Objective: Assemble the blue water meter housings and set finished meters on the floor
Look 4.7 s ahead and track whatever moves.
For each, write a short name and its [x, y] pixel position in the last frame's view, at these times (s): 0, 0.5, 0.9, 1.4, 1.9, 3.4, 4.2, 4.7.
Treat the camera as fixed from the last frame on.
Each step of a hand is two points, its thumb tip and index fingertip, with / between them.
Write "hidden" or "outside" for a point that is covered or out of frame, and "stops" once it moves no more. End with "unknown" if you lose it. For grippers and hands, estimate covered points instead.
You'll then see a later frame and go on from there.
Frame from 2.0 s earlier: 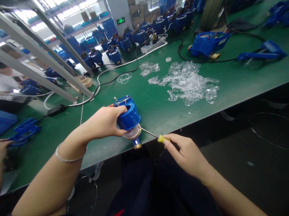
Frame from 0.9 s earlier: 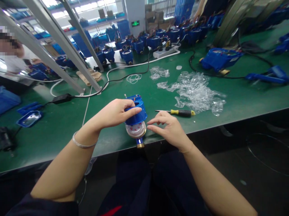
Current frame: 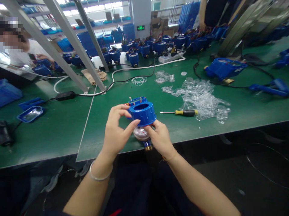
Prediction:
left hand: [140, 120]/[135, 116] [136, 129]/[137, 129] [132, 126]/[127, 117] [143, 122]/[137, 110] [143, 119]/[137, 110] [145, 143]/[138, 128] [148, 138]/[130, 121] [148, 137]/[130, 122]
right hand: [141, 124]/[140, 124] [142, 124]/[140, 123] [142, 124]/[141, 123] [145, 117]/[144, 118] [142, 122]/[140, 115] [149, 123]/[153, 112] [144, 116]/[153, 109] [144, 113]/[152, 107]

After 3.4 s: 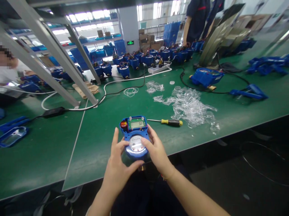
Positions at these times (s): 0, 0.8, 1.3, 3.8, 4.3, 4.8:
blue water meter: [135, 139] [130, 138] [129, 138] hidden hidden [23, 132]
blue water meter: [206, 78] [206, 78] [206, 78] [208, 77] [206, 67] [128, 126]
left hand: [139, 159]/[130, 143] [141, 154]/[122, 136] [142, 153]/[122, 138] unknown
right hand: [141, 138]/[145, 124] [136, 130]/[145, 120] [135, 127]/[144, 119] [215, 72]/[212, 76] [216, 66]/[212, 67] [136, 121]/[132, 118]

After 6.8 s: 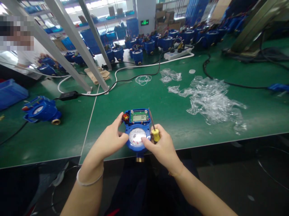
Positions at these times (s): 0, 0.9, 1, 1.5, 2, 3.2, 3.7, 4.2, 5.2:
blue water meter: [138, 131] [140, 130] [138, 129] [140, 129] [144, 127] [151, 125] [152, 124] [151, 120] [151, 117]
yellow and black screwdriver: [155, 133] [172, 146] [172, 150] [164, 167] [163, 168] [174, 160] [172, 157] [175, 156] [172, 147]
left hand: [129, 134]/[123, 112] [132, 147]/[141, 138] [133, 147]/[138, 136] [133, 139]/[132, 130] [143, 138]/[138, 125] [158, 132]/[147, 118] [160, 130]/[149, 117] [163, 124]/[150, 113] [165, 117]/[150, 111]
right hand: [142, 138]/[150, 136] [166, 144]/[162, 140] [166, 149]/[162, 143] [159, 167]/[154, 158] [161, 170]/[156, 155] [173, 160]/[169, 149] [170, 156]/[168, 145] [173, 157]/[172, 145] [171, 148]/[167, 136]

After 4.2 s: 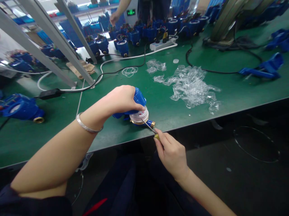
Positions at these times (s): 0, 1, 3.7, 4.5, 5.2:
blue water meter: [135, 107] [134, 104] [120, 113] [115, 113] [116, 115]
yellow and black screwdriver: [156, 136] [154, 129] [169, 106] stops
clear plastic film piece: hidden hidden hidden [112, 125] [101, 120]
left hand: [145, 109]/[133, 101] [147, 103]/[133, 98] [130, 130]/[112, 128] [110, 123]/[111, 125] [97, 118]/[100, 121]
right hand: [156, 138]/[155, 128] [153, 129]/[151, 121] unknown

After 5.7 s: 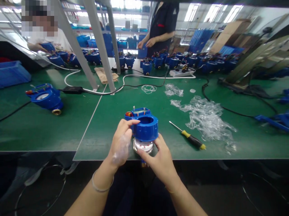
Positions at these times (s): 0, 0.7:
blue water meter: [144, 130] [144, 137]
left hand: [130, 128]/[136, 123] [148, 152]/[140, 144]
right hand: [138, 149]/[143, 135] [148, 139]/[156, 126]

